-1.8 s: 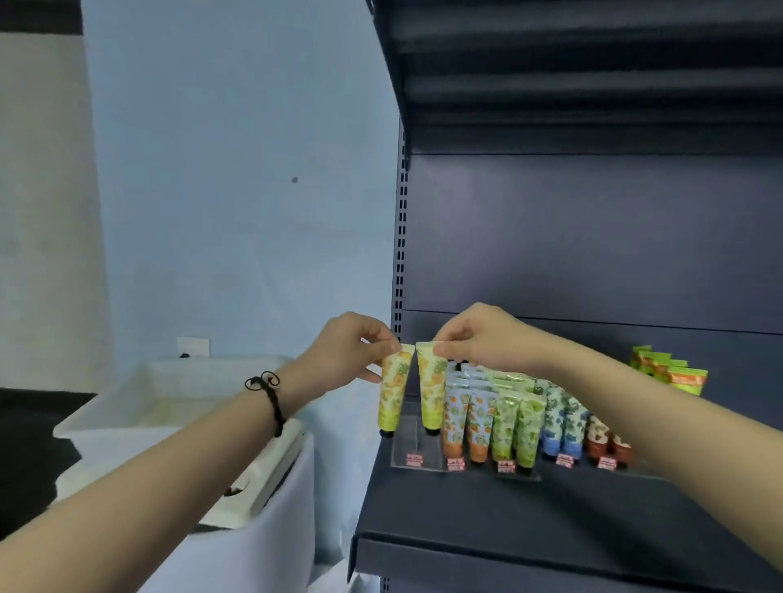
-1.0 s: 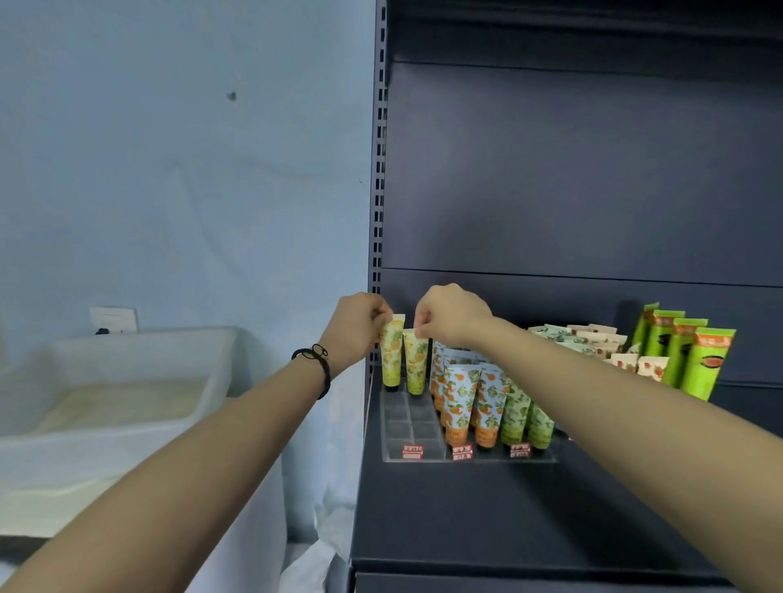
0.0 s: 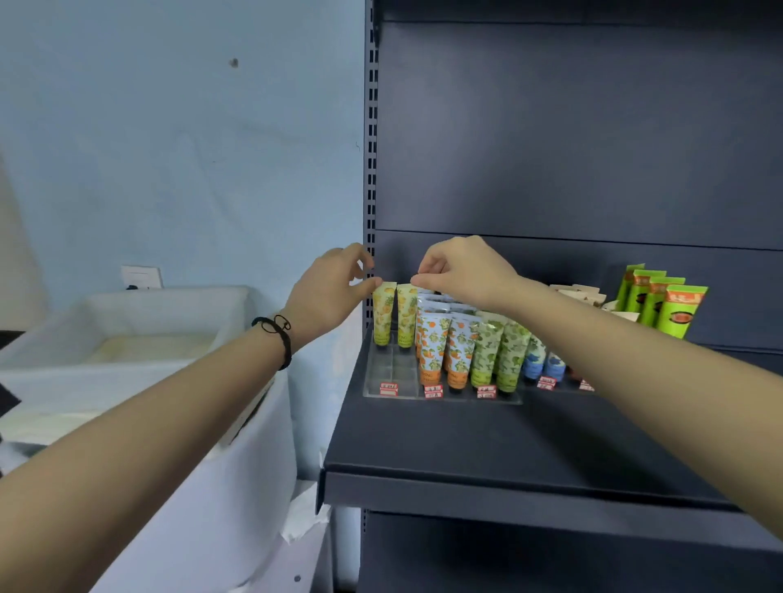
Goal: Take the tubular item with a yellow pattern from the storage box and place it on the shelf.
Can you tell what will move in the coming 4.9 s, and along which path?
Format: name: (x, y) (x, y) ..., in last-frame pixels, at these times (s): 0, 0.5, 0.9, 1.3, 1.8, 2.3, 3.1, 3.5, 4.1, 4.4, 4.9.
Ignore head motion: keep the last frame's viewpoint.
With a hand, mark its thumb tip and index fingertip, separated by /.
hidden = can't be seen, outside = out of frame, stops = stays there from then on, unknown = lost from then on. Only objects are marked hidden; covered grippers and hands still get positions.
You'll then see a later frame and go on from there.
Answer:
yellow patterned tube: hidden hidden hidden hidden hidden outside outside outside outside outside (530, 573)
yellow patterned tube: hidden hidden hidden hidden outside outside outside outside outside outside (591, 485)
left hand: (380, 276)/(371, 268) outside outside outside outside outside outside outside outside outside (477, 452)/(460, 442)
right hand: (411, 278)/(420, 278) outside outside outside outside outside outside outside outside outside (545, 462)/(531, 402)

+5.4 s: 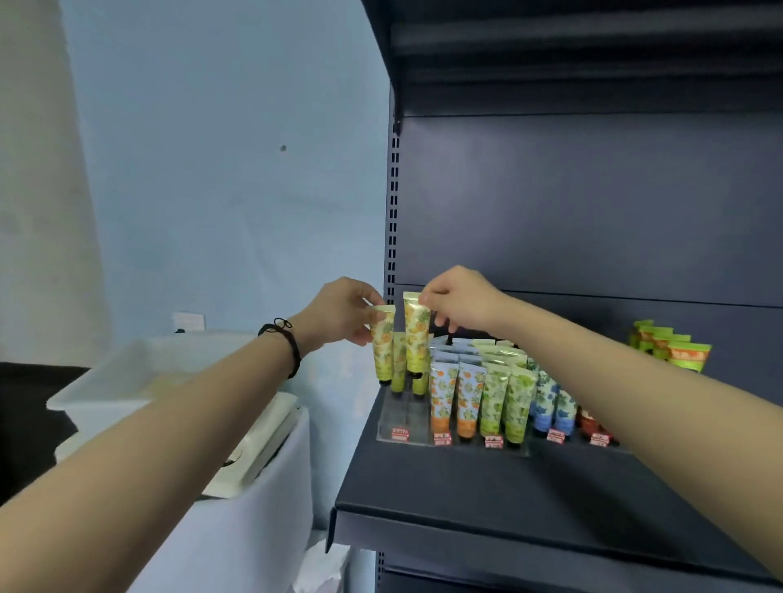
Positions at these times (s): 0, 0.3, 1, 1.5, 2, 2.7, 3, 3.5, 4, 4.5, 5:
yellow patterned tube: (383, 345) (395, 362) (399, 373) (396, 371) (397, 363) stops
yellow patterned tube: (417, 334) (411, 355) (416, 374) (418, 373) (427, 385) stops
left hand: (381, 312)/(382, 315) (387, 331)/(392, 334) (392, 340)/(394, 336) (403, 345)/(397, 335) outside outside outside outside outside outside outside
right hand: (426, 295)/(428, 309) (416, 321)/(412, 327) (432, 341)/(427, 351) (423, 340)/(426, 341) outside outside outside outside outside outside outside

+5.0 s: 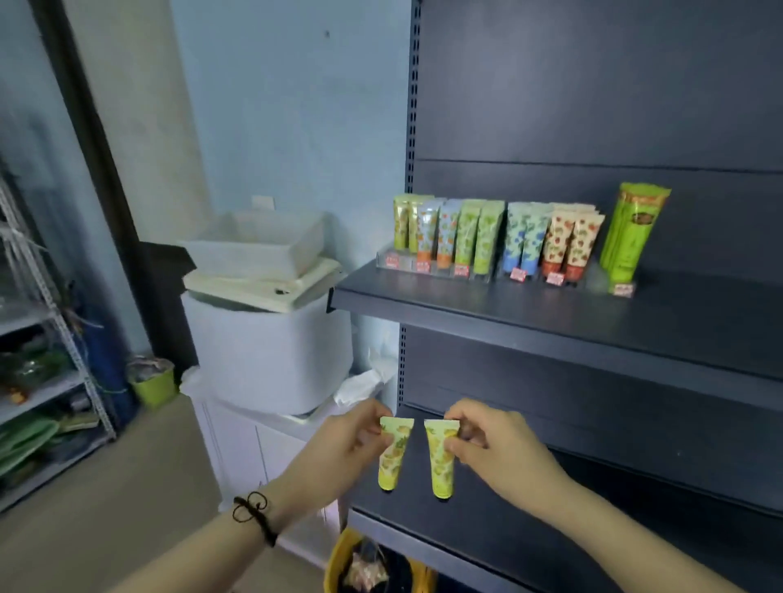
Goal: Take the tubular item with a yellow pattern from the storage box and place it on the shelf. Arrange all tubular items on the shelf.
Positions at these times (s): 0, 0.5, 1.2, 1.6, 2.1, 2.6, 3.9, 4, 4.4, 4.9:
yellow patterned tube: (393, 454) (376, 280) (362, 195) (375, 205) (389, 219) (392, 222) stops
yellow patterned tube: (442, 459) (417, 289) (387, 185) (394, 200) (404, 221) (409, 225) stops
left hand: (393, 434)/(393, 430) (377, 259)/(377, 251) (361, 177)/(363, 171) (371, 187)/(373, 183) (387, 198)/(389, 195) (395, 201)/(397, 196) (412, 360)/(374, 373) (420, 405)/(382, 417) unknown
right hand: (444, 443)/(445, 436) (422, 271)/(419, 261) (395, 170)/(395, 162) (400, 172)/(399, 177) (404, 191)/(405, 195) (422, 195)/(413, 201) (440, 381)/(467, 384) (445, 426)/(469, 425) unknown

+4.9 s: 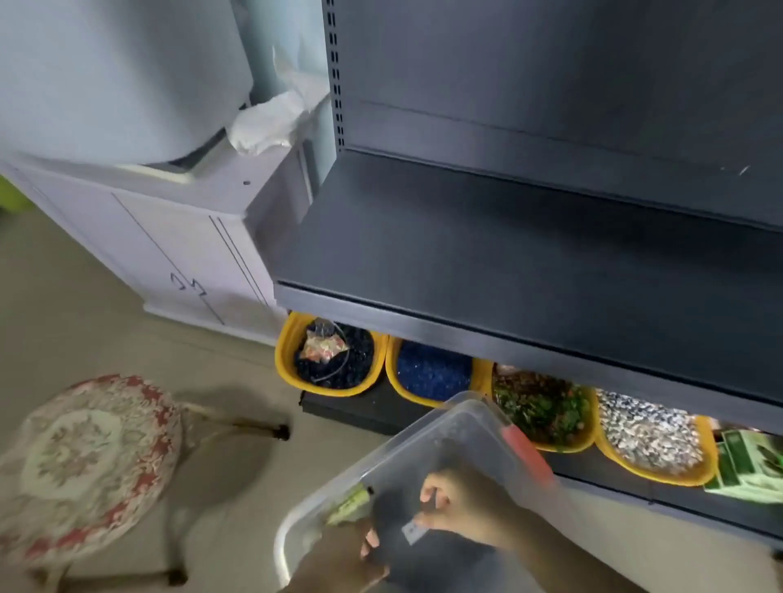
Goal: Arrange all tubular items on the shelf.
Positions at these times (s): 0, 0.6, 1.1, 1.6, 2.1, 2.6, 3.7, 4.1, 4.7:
yellow patterned tube: hidden outside (358, 563) (369, 571) (366, 541) (371, 538) hidden hidden hidden
yellow patterned tube: (350, 505) (350, 505) (343, 512) (392, 503) (401, 513) (387, 513) hidden hidden hidden

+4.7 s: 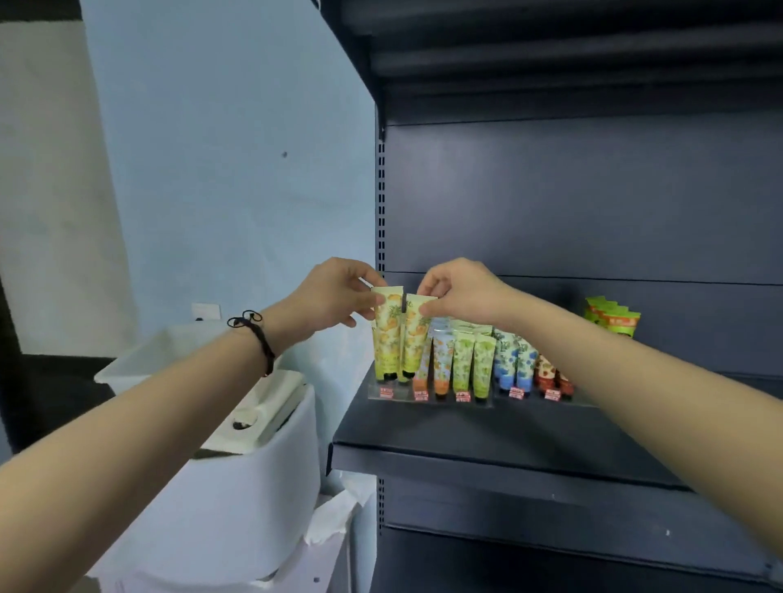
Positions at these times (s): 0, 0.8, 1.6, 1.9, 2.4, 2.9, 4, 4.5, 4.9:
yellow patterned tube: (388, 331) (373, 348) (379, 359) stops
yellow patterned tube: (415, 335) (395, 353) (399, 361) stops
left hand: (383, 296)/(384, 294) (368, 323)/(370, 320) (379, 333)/(380, 331) (381, 332)/(382, 330) (376, 314)/(376, 313) (372, 302)/(374, 307) (380, 306)/(379, 302) (381, 310)/(382, 313) (407, 302)/(405, 300)
right hand: (417, 313)/(417, 301) (397, 328)/(395, 333) (404, 331)/(405, 338) (402, 330)/(402, 334) (403, 320)/(405, 322) (402, 321)/(405, 324) (407, 311)/(404, 312) (405, 314)/(407, 318) (435, 309)/(435, 310)

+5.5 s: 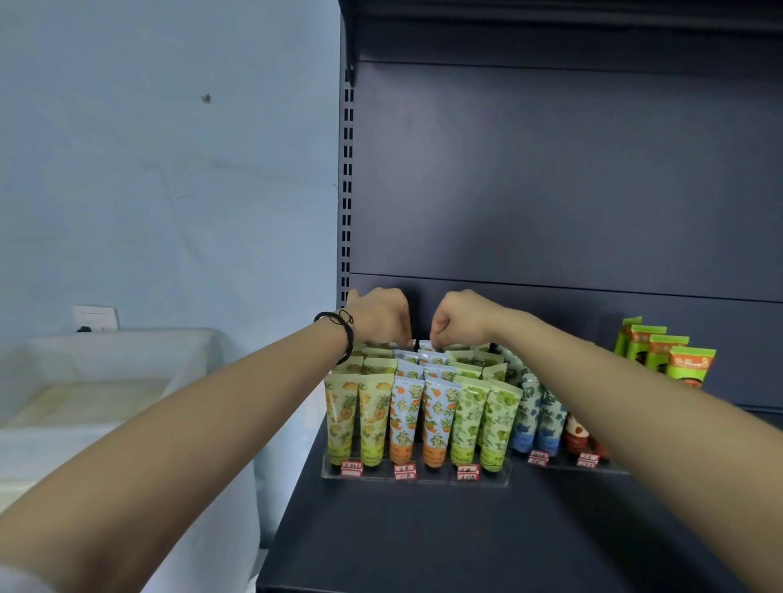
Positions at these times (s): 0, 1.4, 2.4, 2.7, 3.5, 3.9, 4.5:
left hand: (413, 337)/(408, 333) (420, 365)/(418, 364) (400, 371)/(401, 365) (414, 363)/(409, 357) (473, 359)/(466, 359) (486, 351)/(477, 342) (477, 388)/(471, 375)
right hand: (435, 342)/(434, 349) (429, 370)/(433, 370) (406, 362)/(407, 359) (458, 347)/(455, 344) (490, 374)/(495, 375) (484, 353)/(503, 359) (498, 393)/(503, 387)

